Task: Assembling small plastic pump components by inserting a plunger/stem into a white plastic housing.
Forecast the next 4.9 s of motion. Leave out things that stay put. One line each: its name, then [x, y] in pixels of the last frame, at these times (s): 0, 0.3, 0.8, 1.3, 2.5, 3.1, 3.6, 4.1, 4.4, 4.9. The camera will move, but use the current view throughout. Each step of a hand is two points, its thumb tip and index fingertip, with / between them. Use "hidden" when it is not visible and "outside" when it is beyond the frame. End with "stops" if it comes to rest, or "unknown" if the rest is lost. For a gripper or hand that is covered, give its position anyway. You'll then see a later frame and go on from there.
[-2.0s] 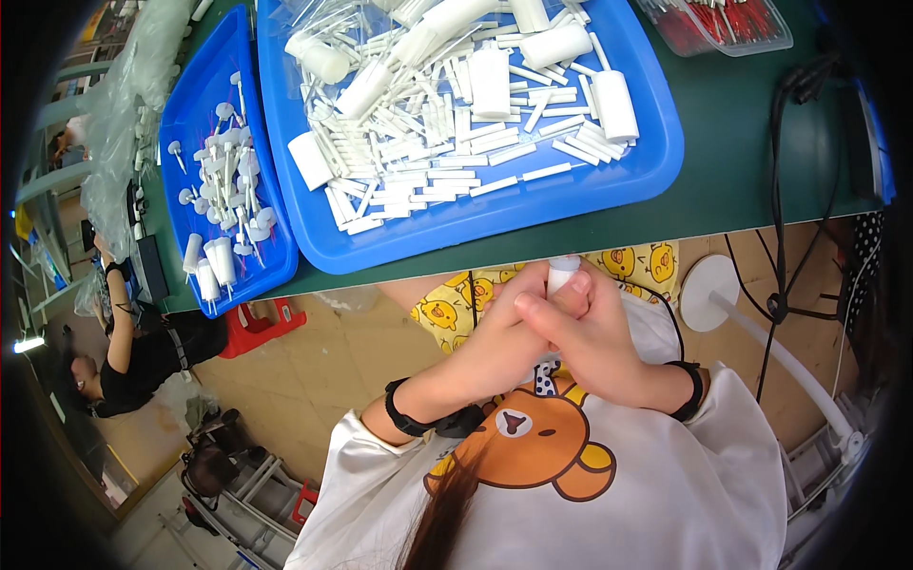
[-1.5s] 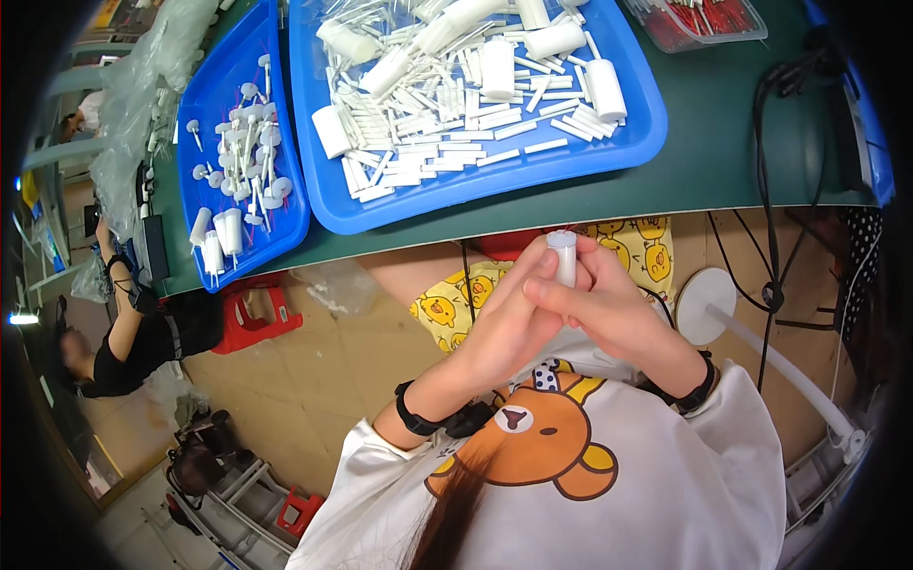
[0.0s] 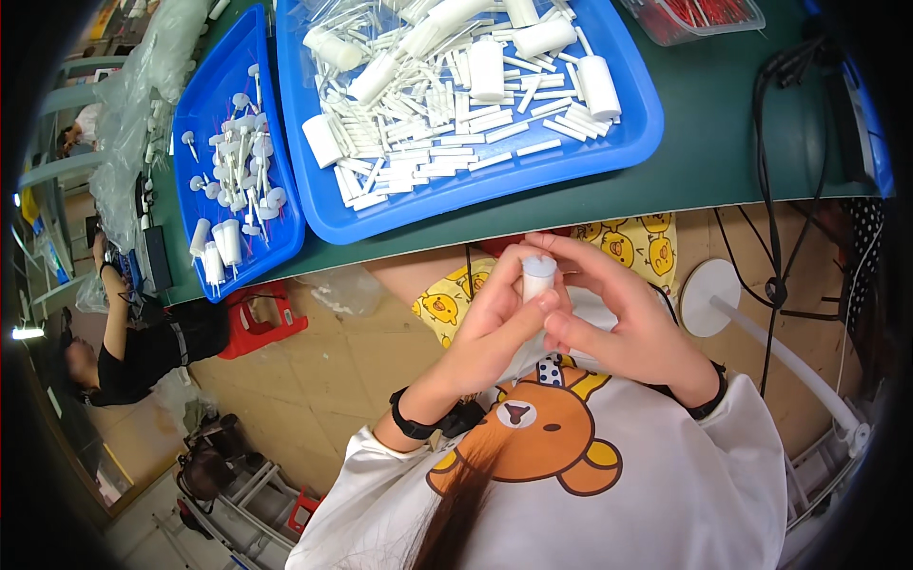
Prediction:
assembled white cylinder with cap: [538, 278] [536, 278] [546, 255] [552, 238] [545, 240] [521, 320] [498, 331] [503, 364] stops
left hand: [544, 293]/[559, 267] [546, 288]/[567, 263] [550, 262]/[574, 271] [570, 255]/[581, 268] [566, 258]/[578, 266] [526, 313]/[603, 310] [535, 345]/[567, 306] [542, 375]/[571, 346] [555, 371]/[568, 338] [561, 375]/[564, 336]
right hand: [547, 328]/[539, 246] [547, 330]/[536, 235] [521, 321]/[535, 255] [537, 278]/[534, 251] [524, 280]/[525, 235] [519, 382]/[544, 264] [544, 353]/[531, 284] [565, 332]/[546, 303] [560, 342]/[542, 305] [564, 340]/[552, 315]

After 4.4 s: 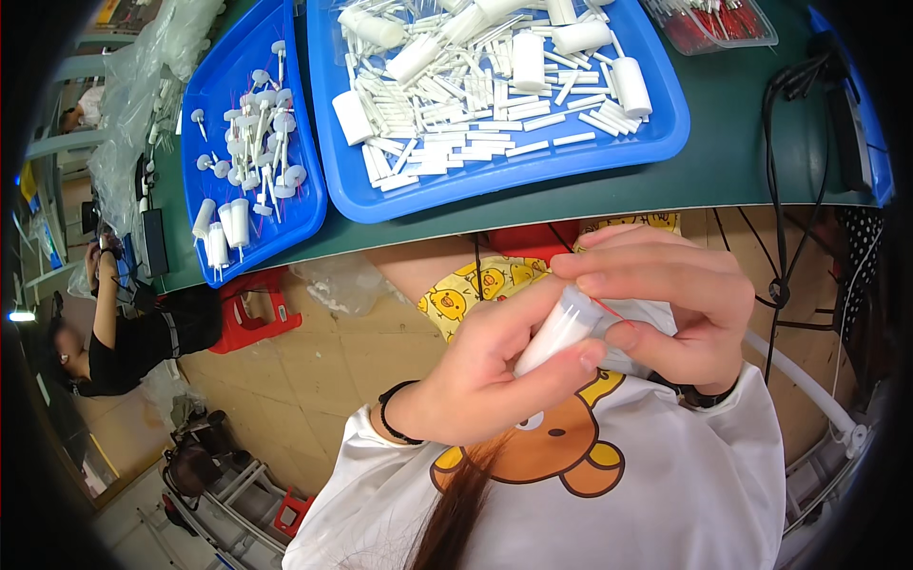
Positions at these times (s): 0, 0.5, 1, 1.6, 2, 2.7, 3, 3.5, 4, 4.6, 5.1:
assembled white cylinder with cap: [562, 331] [561, 335] [561, 342] [566, 316] [565, 336] [192, 255] [197, 223] stops
round cap with stem and red wires: [222, 170] [222, 170] [222, 170] [222, 170] [222, 170] [222, 170] [222, 170] [211, 176] [562, 278] [670, 211] [662, 213]
white cylindrical housing: [528, 61] [528, 61] [528, 61] [528, 61] [528, 61] [528, 61] [528, 61] [528, 61] [528, 61] [549, 52] [564, 46]
left hand: [595, 353]/[603, 322] [597, 358]/[598, 321] [595, 362]/[596, 321] [587, 332]/[588, 332] [553, 328]/[586, 352] [198, 236]/[187, 226] [205, 220]/[187, 205] [211, 192]/[203, 186] [532, 299]/[538, 265] [542, 96]/[538, 54] [571, 84]/[540, 69]
right hand: [598, 324]/[587, 283] [605, 320]/[593, 295] [613, 318]/[592, 288] [605, 285]/[590, 266] [599, 298]/[578, 271] [556, 268]/[540, 253] [551, 266]/[539, 251] [548, 274]/[536, 259] [563, 295]/[575, 212] [644, 236]/[679, 173] [647, 227]/[668, 187]

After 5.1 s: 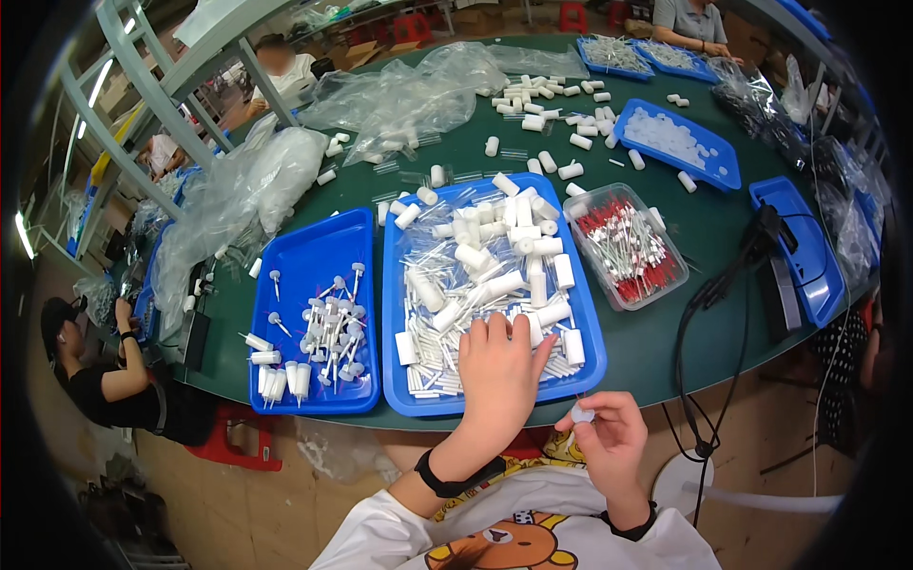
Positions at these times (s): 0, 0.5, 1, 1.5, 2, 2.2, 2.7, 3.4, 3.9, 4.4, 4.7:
round cap with stem and red wires: [581, 418] [587, 399] [580, 383] [555, 380] [550, 391] [563, 413] [626, 412] [606, 434] [572, 436] [555, 444] [556, 426]
white cylindrical housing: [532, 329] [558, 362] [550, 386] [547, 395] [539, 410] [549, 430] [596, 425] [570, 434] [544, 440] [530, 449] [535, 440]
left hand: [539, 343]/[520, 335] [551, 377]/[558, 338] [556, 400]/[554, 364] [548, 406]/[555, 369] [545, 416]/[534, 394] [544, 429]/[546, 416] [457, 353]/[438, 338] [515, 459]/[518, 419] [531, 457]/[530, 426] [527, 462]/[526, 436] [526, 448]/[540, 443]
right hand: [571, 426]/[584, 403] [596, 393]/[582, 373] [593, 376]/[570, 358] [552, 387]/[550, 362] [559, 397]/[549, 374] [551, 427]/[543, 395] [591, 430]/[599, 404] [561, 449]/[576, 415] [537, 453]/[543, 422] [521, 464]/[524, 436] [533, 450]/[532, 416]

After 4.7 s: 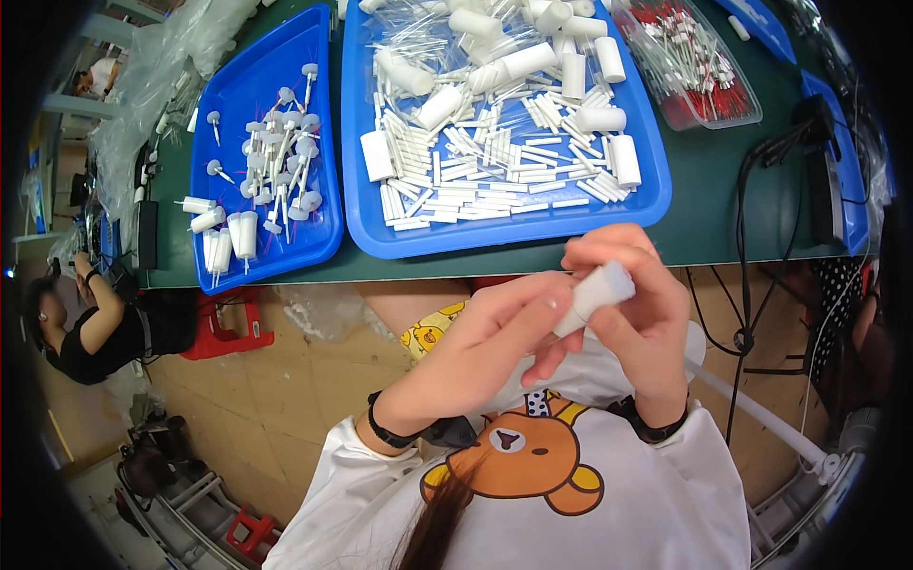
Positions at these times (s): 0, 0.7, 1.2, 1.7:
round cap with stem and red wires: [615, 281] [588, 274] [588, 288] [577, 289]
white cylindrical housing: [586, 302] [577, 316] [579, 330] [567, 331]
clear tube sleeve: [561, 331] [561, 353] [565, 365] [554, 363]
left hand: [572, 316]/[587, 306] [549, 277]/[624, 307] [560, 301]/[612, 336] [553, 301]/[616, 299]
right hand: [579, 317]/[581, 262] [592, 299]/[600, 253] [592, 311]/[599, 268] [587, 310]/[586, 271]

